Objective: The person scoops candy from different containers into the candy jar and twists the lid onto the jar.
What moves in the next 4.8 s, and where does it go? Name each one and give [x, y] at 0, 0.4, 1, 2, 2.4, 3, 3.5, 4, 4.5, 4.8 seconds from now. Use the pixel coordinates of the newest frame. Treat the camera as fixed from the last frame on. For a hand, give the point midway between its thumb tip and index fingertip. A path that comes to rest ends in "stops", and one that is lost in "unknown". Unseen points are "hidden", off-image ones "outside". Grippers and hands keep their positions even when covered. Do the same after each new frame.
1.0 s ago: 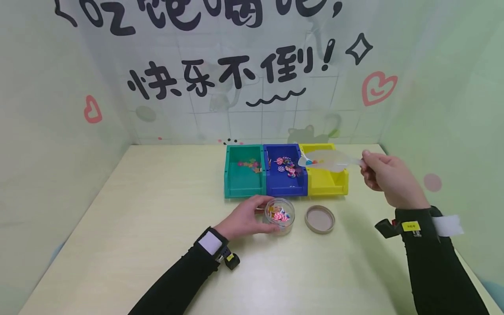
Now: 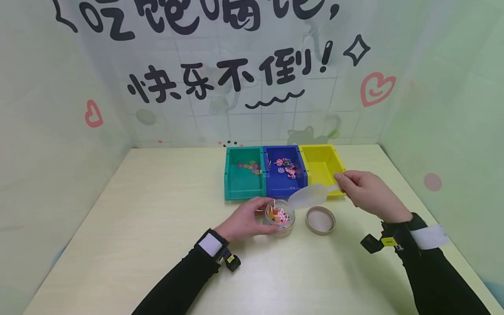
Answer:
translucent plastic scoop: [312, 195] [313, 192] [329, 165] [329, 181] stops
round beige jar lid: [320, 220] [320, 220] [320, 220] [320, 220] [320, 220] [319, 220] [320, 220] [325, 202] [320, 192] [309, 182]
right hand: [333, 185] [337, 183] [342, 171] [348, 188] [353, 182] [315, 216] [314, 219] [320, 199] [314, 190] [303, 180]

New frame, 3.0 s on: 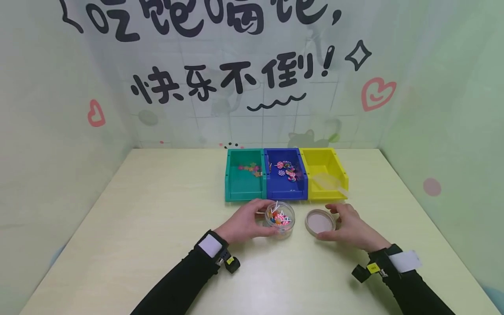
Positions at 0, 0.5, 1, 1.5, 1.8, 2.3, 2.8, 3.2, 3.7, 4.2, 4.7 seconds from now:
round beige jar lid: [320, 222] [320, 222] [326, 204] [321, 194] [310, 184] [288, 200] [281, 214] stops
right hand: [315, 219] [314, 221] [321, 202] [315, 192] [304, 182] [280, 202] [273, 219] [273, 221] [273, 219] [273, 221] [270, 222]

